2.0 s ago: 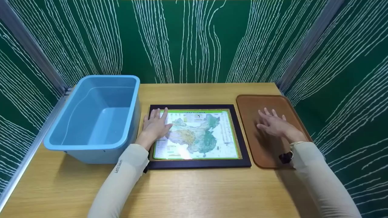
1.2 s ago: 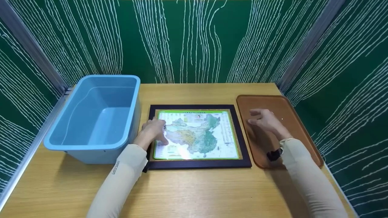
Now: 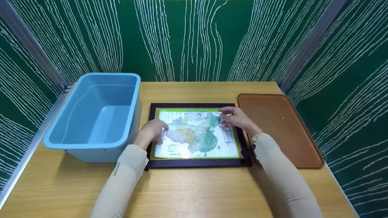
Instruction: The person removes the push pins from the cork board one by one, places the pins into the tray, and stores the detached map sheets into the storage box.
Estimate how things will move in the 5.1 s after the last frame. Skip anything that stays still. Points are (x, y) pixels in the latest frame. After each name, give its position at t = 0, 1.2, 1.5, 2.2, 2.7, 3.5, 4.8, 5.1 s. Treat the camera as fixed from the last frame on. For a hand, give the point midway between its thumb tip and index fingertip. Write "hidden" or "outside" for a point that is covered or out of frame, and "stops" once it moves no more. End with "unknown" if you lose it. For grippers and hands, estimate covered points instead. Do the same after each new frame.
right hand: (227, 112) (209, 114) (207, 114) stops

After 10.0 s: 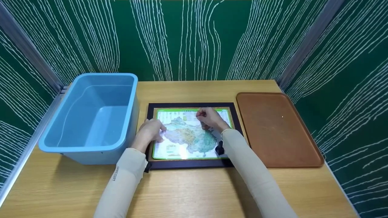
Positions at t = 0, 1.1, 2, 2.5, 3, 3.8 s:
small dark push pin: (197, 116) (200, 114) (201, 114) (211, 112) (235, 107) (265, 115)
right hand: (204, 117) (208, 113) (208, 114) (218, 112) (243, 107) (273, 114)

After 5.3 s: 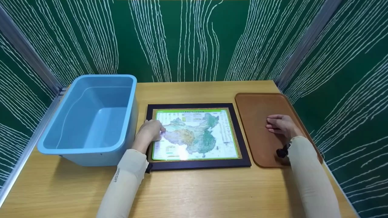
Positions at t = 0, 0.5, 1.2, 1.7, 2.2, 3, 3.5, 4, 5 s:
right hand: (276, 118) (275, 118) (275, 118) (281, 115) (280, 113) (260, 118) (245, 124) (241, 124) (241, 125)

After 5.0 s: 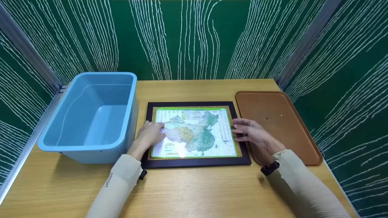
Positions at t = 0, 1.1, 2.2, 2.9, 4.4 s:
left hand: (172, 129) (173, 130) (166, 119) (163, 124) (164, 120)

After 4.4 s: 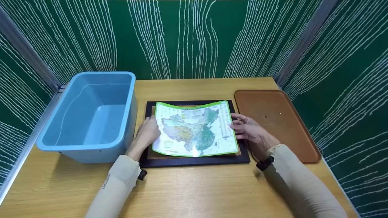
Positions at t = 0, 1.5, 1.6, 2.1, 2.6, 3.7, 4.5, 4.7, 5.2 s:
green-bordered map sheet: (193, 130) (186, 117) (182, 115) (165, 107) (148, 98) (138, 101) (139, 100) (139, 100) (133, 100)
left hand: (163, 120) (151, 99) (145, 95) (124, 89) (103, 81) unknown
right hand: (237, 119) (236, 107) (234, 106) (223, 97) (211, 88) (192, 86) (192, 85) (190, 85) (182, 84)

